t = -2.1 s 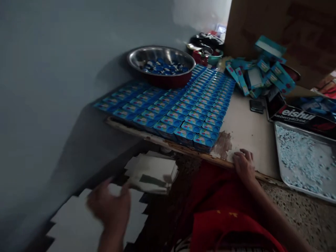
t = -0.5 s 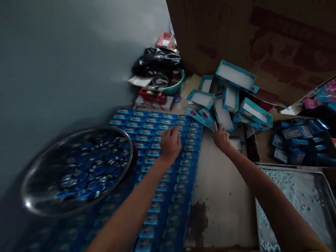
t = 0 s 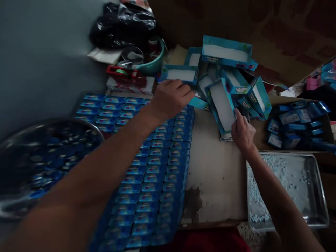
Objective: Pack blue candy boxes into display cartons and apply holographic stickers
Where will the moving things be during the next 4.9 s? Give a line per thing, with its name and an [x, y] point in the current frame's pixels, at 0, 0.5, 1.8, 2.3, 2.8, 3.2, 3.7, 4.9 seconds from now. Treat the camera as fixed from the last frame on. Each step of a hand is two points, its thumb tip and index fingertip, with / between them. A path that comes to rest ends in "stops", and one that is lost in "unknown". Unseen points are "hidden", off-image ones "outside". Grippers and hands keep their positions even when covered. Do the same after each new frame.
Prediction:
teal display carton: [195, 100] [202, 182] [201, 184] [201, 189] [201, 189] [204, 208] [203, 211] [208, 211]
teal display carton: [222, 106] [233, 171] [229, 194] stops
teal display carton: hidden [223, 163] [217, 149] stops
teal display carton: hidden [213, 96] [209, 92] [201, 139] [198, 145] [203, 156] stops
left hand: [186, 93]/[188, 94] [199, 197]/[193, 189] [208, 195]/[209, 188] [221, 159]/[223, 154] [225, 169]/[224, 161] [221, 198]/[218, 184] [187, 234]/[188, 225] [168, 205]/[173, 192]
right hand: [236, 125]/[237, 112] [239, 189]/[235, 180] [218, 110]/[221, 99] [213, 150]/[211, 139] [207, 156]/[205, 148] [212, 167]/[210, 164] [198, 187]/[200, 180] [169, 233]/[169, 210]

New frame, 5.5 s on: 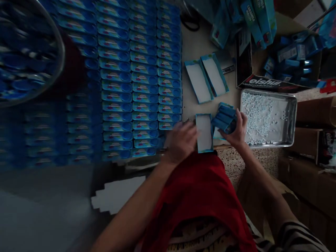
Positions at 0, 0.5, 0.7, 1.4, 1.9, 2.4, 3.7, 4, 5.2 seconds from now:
teal display carton: [204, 133] [202, 131] [203, 130] [200, 130] [200, 130] [203, 135] [196, 132] [203, 137] [199, 129]
bunch of blue candy boxes: [225, 118] [228, 113] [227, 113] [233, 112] stops
bunch of blue candy boxes: [170, 118] [170, 118] [170, 118] [170, 118] [169, 116] [221, 139] [224, 130] stops
bunch of blue candy boxes: hidden hidden hidden hidden [169, 93] [169, 93] [169, 93] [169, 96] [199, 118]
left hand: [194, 137]/[200, 132] [218, 139]/[219, 135] [220, 139]/[219, 135] [166, 142]/[168, 140] [157, 149]/[161, 147] [196, 146]/[199, 144] [152, 116]/[151, 109] [199, 141]/[190, 132] [195, 139]/[188, 124]
right hand: [220, 130]/[236, 109] [228, 122]/[233, 104] [227, 121]/[233, 104] [164, 130]/[164, 111] [166, 127]/[157, 107] [217, 148]/[223, 138] [159, 111]/[157, 82] [168, 106]/[155, 87] [172, 98]/[172, 65]

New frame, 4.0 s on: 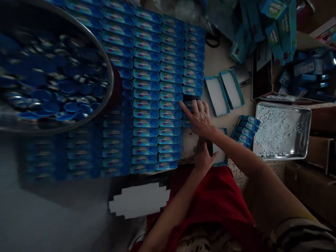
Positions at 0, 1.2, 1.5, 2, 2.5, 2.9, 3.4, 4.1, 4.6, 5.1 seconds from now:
teal display carton: [219, 148] [216, 141] [215, 141] [216, 145] [216, 148] [217, 144] [217, 141] [217, 144] stops
teal display carton: [216, 96] [216, 96] [216, 96] [216, 96] [216, 96] [216, 96] [216, 96] [209, 98] [208, 102] [208, 103]
bunch of blue candy boxes: [192, 111] [217, 132] stops
bunch of blue candy boxes: [193, 83] [193, 83] [193, 83] [192, 88] [216, 155] [218, 151] [218, 147] [217, 154] stops
bunch of blue candy boxes: hidden hidden hidden hidden [193, 64] [193, 64] [193, 64] [193, 64] [194, 62] [209, 88]
left hand: [215, 151]/[206, 143] [211, 150]/[206, 136] [207, 159]/[204, 147] [204, 163]/[204, 156] [208, 169]/[208, 159] [216, 166]/[211, 153] [213, 155]/[209, 143] [202, 102]/[199, 90] [200, 112]/[197, 105] [200, 112]/[198, 102]
right hand: [190, 120]/[181, 103] [196, 114]/[200, 86] [188, 96]/[184, 74] [186, 92]/[190, 73] [214, 171]/[206, 165] [218, 163]/[209, 160] [211, 165]/[210, 147] [185, 70]/[187, 46] [191, 69]/[184, 43] [211, 98]/[207, 74]

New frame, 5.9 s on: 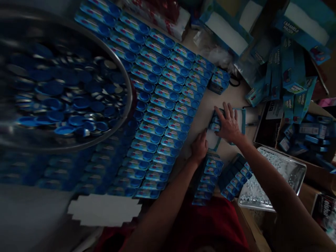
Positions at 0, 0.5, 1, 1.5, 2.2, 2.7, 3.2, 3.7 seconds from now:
bunch of blue candy boxes: hidden [152, 189] [152, 189] [152, 192] [216, 154] [217, 144] [217, 140] [216, 141]
left hand: [204, 140]/[206, 129] [199, 167]/[201, 157] [146, 232]/[157, 219] [138, 235]/[148, 223] [207, 162]/[207, 157] [207, 146]/[209, 135] [210, 137]/[210, 129] [162, 201]/[167, 193]
right hand: [216, 130]/[214, 108] [191, 160]/[192, 141] [146, 194]/[154, 174] [154, 190]/[148, 171] [214, 157]/[223, 135] [211, 152]/[215, 132] [209, 145]/[208, 129] [153, 175]/[168, 148]

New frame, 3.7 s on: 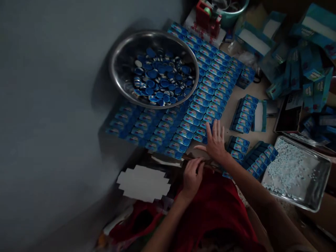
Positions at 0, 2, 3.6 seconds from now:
bunch of blue candy boxes: [206, 133] [260, 111] [264, 111]
bunch of blue candy boxes: hidden [210, 115] [256, 130]
right hand: [195, 143]/[207, 122] [255, 117]/[259, 99] [254, 137]/[256, 123]

